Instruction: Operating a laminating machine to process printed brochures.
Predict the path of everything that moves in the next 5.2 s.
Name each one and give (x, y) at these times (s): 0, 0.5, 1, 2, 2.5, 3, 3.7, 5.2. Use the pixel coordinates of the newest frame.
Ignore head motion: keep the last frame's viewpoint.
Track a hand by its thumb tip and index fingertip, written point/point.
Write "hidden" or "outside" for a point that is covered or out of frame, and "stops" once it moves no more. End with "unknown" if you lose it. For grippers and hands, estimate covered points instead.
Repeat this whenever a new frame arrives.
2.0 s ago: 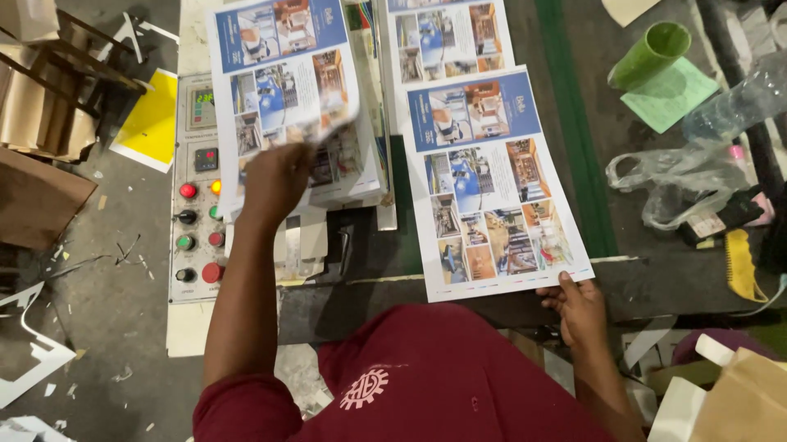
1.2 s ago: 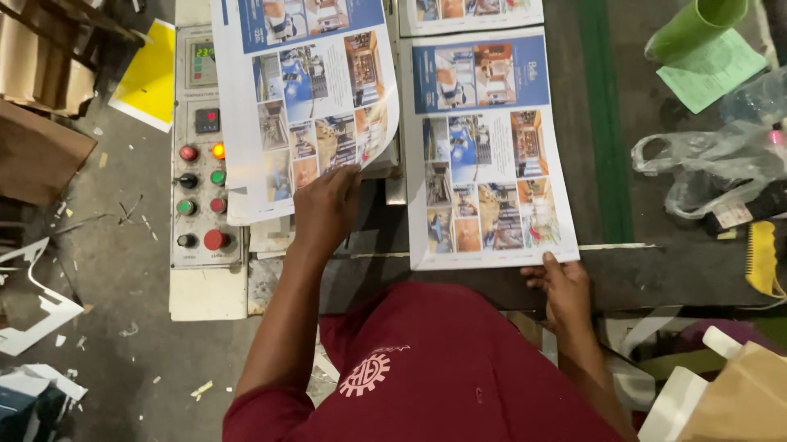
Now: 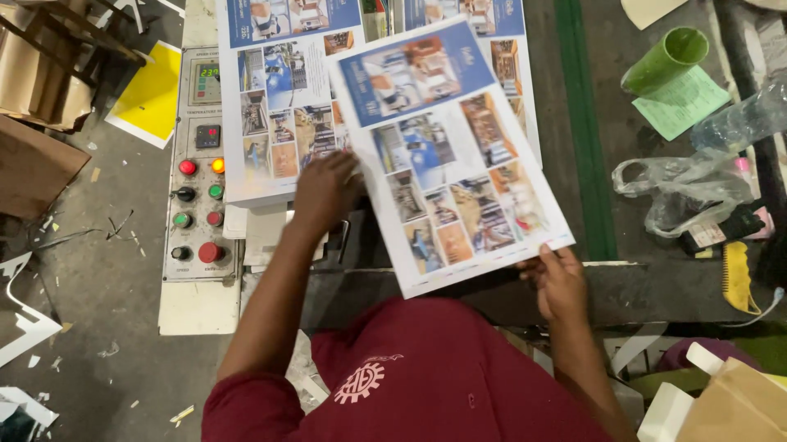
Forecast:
printed brochure sheet: (445, 157) (517, 168) (527, 152) (514, 95) (514, 95) (514, 95) (514, 95) hidden
printed brochure sheet: (293, 83) (301, 80) (335, 105) (350, 108) (420, 147) (489, 179) (498, 178) (523, 36)
printed brochure sheet: hidden hidden hidden (274, 82) (274, 82) (295, 84) (331, 101) (436, 164)
left hand: (358, 185)/(360, 166) (332, 164)/(333, 153) (357, 187)/(359, 181) (387, 201)/(385, 189) (423, 210)/(425, 202) (355, 183)/(351, 160) (355, 179)/(356, 174) (374, 196)/(376, 183)
right hand: (542, 248)/(535, 241) (565, 275)/(560, 268) (555, 282)/(548, 275) (518, 255)/(518, 242) (511, 236)/(501, 227) (559, 270)/(553, 263) (543, 294)/(536, 285) (522, 254)/(512, 247)

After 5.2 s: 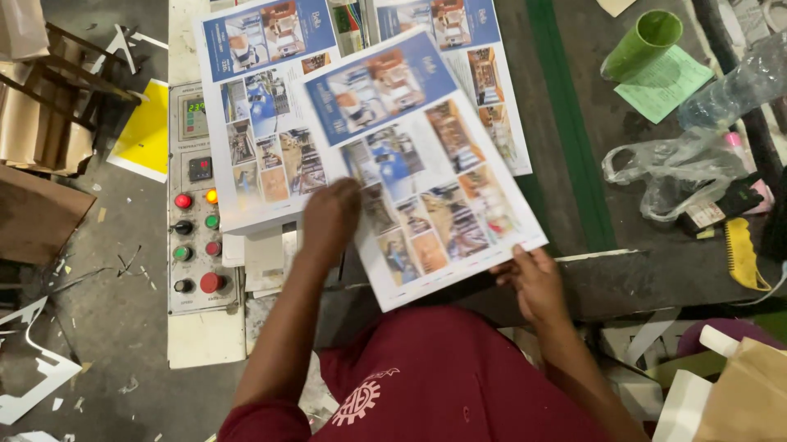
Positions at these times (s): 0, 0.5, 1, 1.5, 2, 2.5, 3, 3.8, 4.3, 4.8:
printed brochure sheet: (416, 168) (487, 180) (484, 177) (469, 166) (447, 49) (447, 49) (447, 49) (447, 49) (447, 49) hidden
printed brochure sheet: (264, 108) (287, 105) (298, 101) (308, 125) (320, 136) (403, 160) (484, 190) (487, 178) (483, 155) (472, 63)
printed brochure sheet: hidden hidden hidden hidden (242, 111) (242, 111) (288, 115) (320, 118) (324, 124) (361, 153)
left hand: (364, 204)/(365, 191) (341, 194)/(333, 172) (334, 178)/(336, 177) (354, 201)/(352, 195) (383, 215)/(381, 204) (391, 221)/(391, 213) (340, 202)/(331, 184) (346, 190)/(345, 185) (354, 194)/(353, 190) (425, 239)/(423, 227)
right hand: (517, 247)/(507, 241) (560, 271)/(552, 268) (551, 277)/(542, 273) (538, 268)/(530, 263) (512, 258)/(505, 244) (504, 237)/(491, 235) (560, 272)/(551, 269) (553, 281)/(543, 277) (539, 248)/(533, 243) (480, 258)/(471, 242)

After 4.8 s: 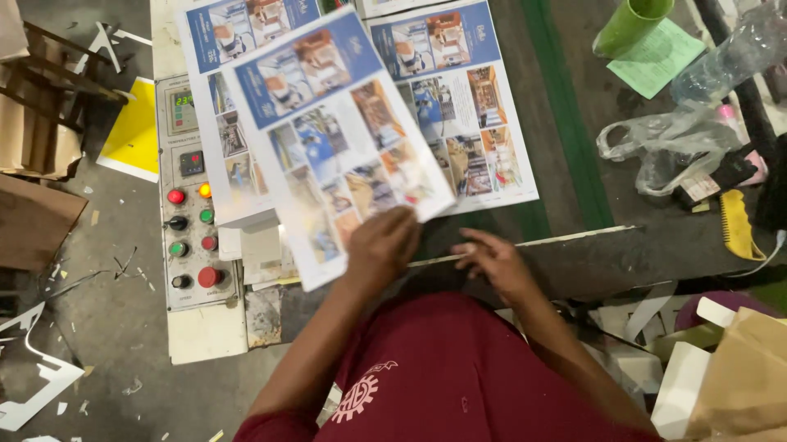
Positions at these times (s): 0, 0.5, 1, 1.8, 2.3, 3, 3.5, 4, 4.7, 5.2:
printed brochure sheet: (338, 145) (424, 161) (484, 170) (472, 165) (458, 137) (433, 35) stops
printed brochure sheet: (224, 104) (224, 104) (271, 100) (305, 116) (292, 137) (383, 173) (467, 187) (474, 169) (467, 155) (418, 19)
printed brochure sheet: hidden hidden hidden hidden hidden (251, 107) (281, 102) (272, 84) (293, 113) (244, 103)
left hand: (414, 231)/(412, 220) (363, 200)/(365, 191) (332, 189)/(325, 168) (362, 206)/(360, 198) (362, 203)/(359, 194) (396, 218)/(399, 204) (343, 192)/(336, 172) (308, 149)/(306, 149) (337, 172)/(325, 178) (262, 176)/(265, 180)
right hand: (472, 249)/(463, 234) (524, 236)/(515, 229) (561, 261)/(554, 256) (545, 265)/(535, 261) (524, 232)/(521, 225) (507, 230)/(494, 228) (557, 257)/(547, 256) (556, 263)/(545, 259) (541, 244)/(533, 239) (515, 237)/(513, 222)

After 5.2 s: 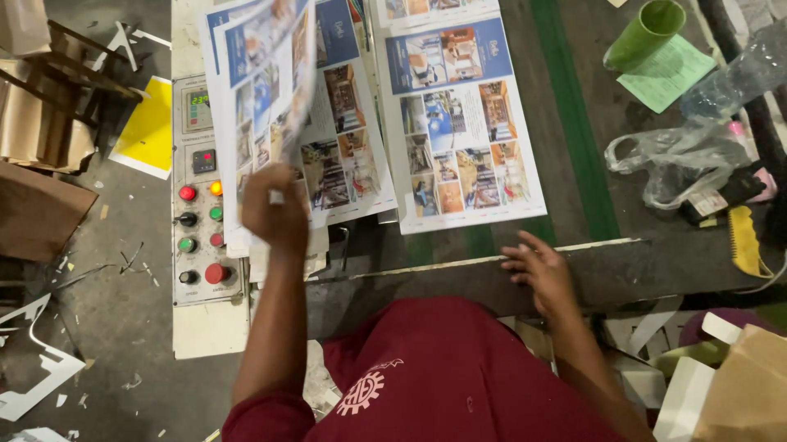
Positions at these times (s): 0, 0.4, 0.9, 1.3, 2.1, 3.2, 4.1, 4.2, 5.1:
printed brochure sheet: (271, 98) (369, 147) (464, 172) (499, 187) (479, 170) (449, 77) stops
printed brochure sheet: (330, 123) (330, 123) (307, 123) (297, 109) (312, 115) (399, 148) (484, 174) (485, 174) (476, 137)
printed brochure sheet: hidden hidden hidden hidden hidden (286, 120) (286, 120) (286, 120) (298, 98)
left hand: (282, 170)/(284, 174) (451, 244)/(448, 227) (376, 219)/(356, 189) (328, 180)/(326, 181) (336, 187)/(333, 190) (256, 234)/(252, 230) (190, 258)/(176, 261) (190, 258)/(174, 261) (344, 186)/(335, 185)
right hand: (524, 248)/(522, 233) (458, 230)/(445, 229) (553, 247)/(546, 240) (572, 275)/(567, 267) (547, 266)/(540, 260) (510, 231)/(507, 219) (554, 274)/(549, 268) (554, 275)/(549, 268) (530, 226)/(525, 222)

